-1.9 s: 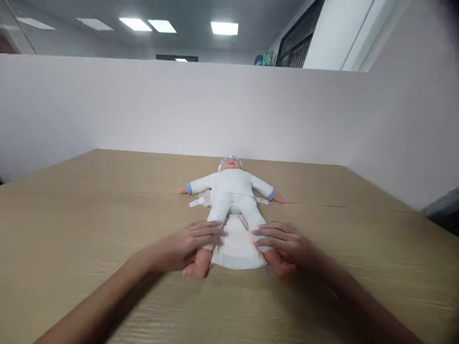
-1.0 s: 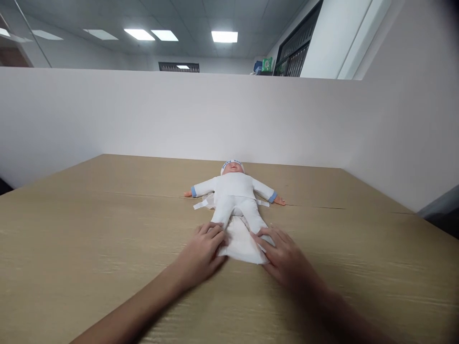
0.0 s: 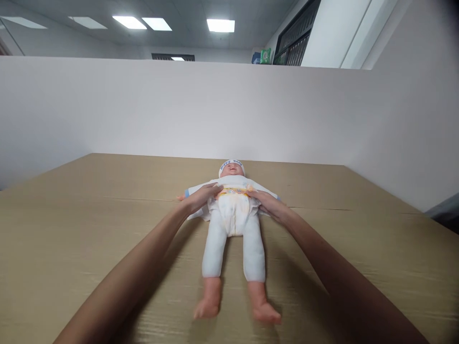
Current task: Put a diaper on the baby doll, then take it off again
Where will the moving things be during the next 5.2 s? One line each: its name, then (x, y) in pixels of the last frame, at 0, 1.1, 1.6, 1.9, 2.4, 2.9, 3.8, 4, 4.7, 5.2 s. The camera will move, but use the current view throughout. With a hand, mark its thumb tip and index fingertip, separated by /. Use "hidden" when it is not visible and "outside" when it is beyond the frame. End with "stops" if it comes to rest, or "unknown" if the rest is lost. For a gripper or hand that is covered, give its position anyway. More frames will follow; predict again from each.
white diaper with orange print: (234, 210) (232, 236) (232, 239) (232, 241) (231, 233) (227, 237) (230, 240) (230, 240) (228, 243) (231, 241)
left hand: (226, 188)/(221, 195) (264, 225)/(255, 212) (263, 229)/(253, 198) (257, 228)/(253, 202) (215, 215)/(215, 201) (192, 230)/(188, 235) (208, 207)/(202, 219) (191, 212)/(185, 225) (197, 210)/(193, 224) (215, 206)/(217, 219)
right hand: (245, 193)/(242, 196) (269, 231)/(279, 233) (260, 209)/(265, 217) (243, 207)/(247, 212) (254, 235)/(245, 212) (226, 219)/(232, 222) (210, 223)/(224, 221) (212, 221)/(221, 215) (209, 220)/(212, 219) (217, 209)/(225, 217)

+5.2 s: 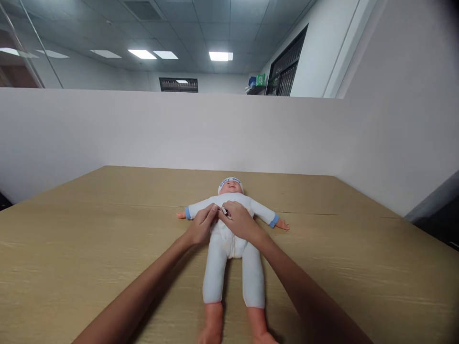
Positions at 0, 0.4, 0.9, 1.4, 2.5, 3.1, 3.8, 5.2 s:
left hand: (218, 207)/(220, 219) (219, 211)/(217, 212) (213, 212)/(211, 211) (229, 252)/(224, 266) (232, 255)/(222, 255) (228, 254)/(225, 254) (227, 247)/(215, 239) (228, 242)/(229, 240)
right hand: (220, 211)/(226, 218) (223, 211)/(230, 218) (245, 208)/(244, 207) (251, 232)/(243, 214) (242, 257)/(244, 258) (242, 260)/(237, 254) (243, 252)/(245, 245) (242, 245)/(247, 249)

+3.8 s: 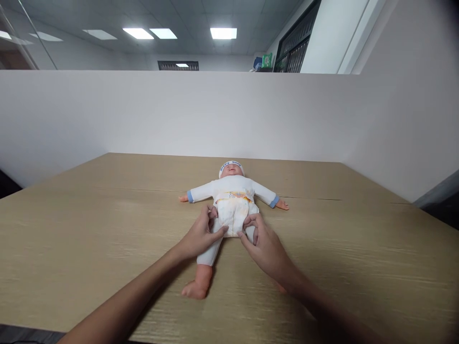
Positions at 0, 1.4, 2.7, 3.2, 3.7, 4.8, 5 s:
left hand: (227, 227)/(215, 220) (228, 222)/(229, 220) (228, 224)/(230, 221) (230, 224)/(230, 222) (229, 222)/(228, 227) (223, 215)/(220, 227) (221, 216)/(218, 221)
right hand: (242, 232)/(245, 226) (241, 226)/(247, 230) (241, 226)/(249, 234) (240, 225)/(246, 234) (240, 226)/(244, 233) (246, 224)/(247, 229) (247, 222)/(252, 229)

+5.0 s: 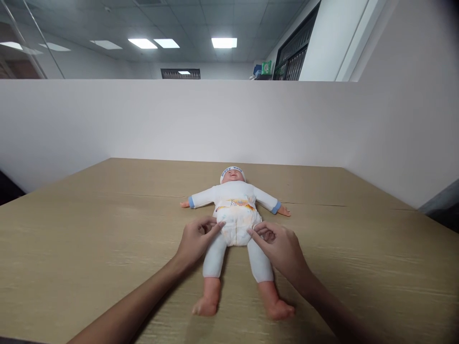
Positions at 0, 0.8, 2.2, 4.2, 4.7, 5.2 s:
baby doll in white outfit: (235, 207) (235, 207) (235, 214) outside outside outside
white diaper with orange print: (236, 223) (235, 223) (236, 228) outside outside outside
left hand: (224, 223)/(220, 228) (197, 211)/(202, 224) (210, 201)/(210, 192) unknown
right hand: (250, 229)/(255, 236) (266, 222)/(265, 218) (261, 204)/(262, 198) outside unknown

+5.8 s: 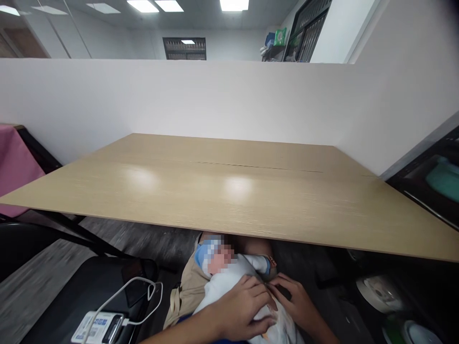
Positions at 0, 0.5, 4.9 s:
baby doll in white outfit: (244, 300) (243, 296) (235, 296)
white diaper with orange print: (276, 323) (269, 323) (272, 275)
left hand: (277, 328)/(276, 312) (264, 311)/(267, 304) (283, 317)/(276, 310)
right hand: (270, 285)/(268, 292) (260, 287)/(251, 274) (289, 260)/(283, 252)

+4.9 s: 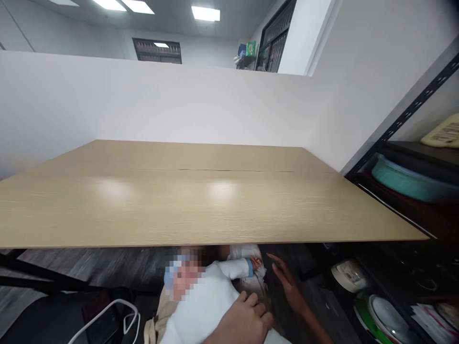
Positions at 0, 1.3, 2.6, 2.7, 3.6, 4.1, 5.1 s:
baby doll in white outfit: (221, 315) (240, 333) (236, 255) (235, 250) (227, 200) (223, 180) (220, 170)
left hand: (271, 328)/(264, 322) outside/(188, 331) (182, 242)/(178, 232) (184, 237)/(180, 228) (191, 192)/(188, 186) (194, 173)/(190, 167) (190, 169)/(186, 163)
right hand: (273, 264)/(266, 256) (263, 270)/(258, 248) (268, 234)/(271, 230) (267, 231)/(270, 227) (253, 191)/(252, 187) (246, 175)/(247, 171) (243, 171)/(247, 165)

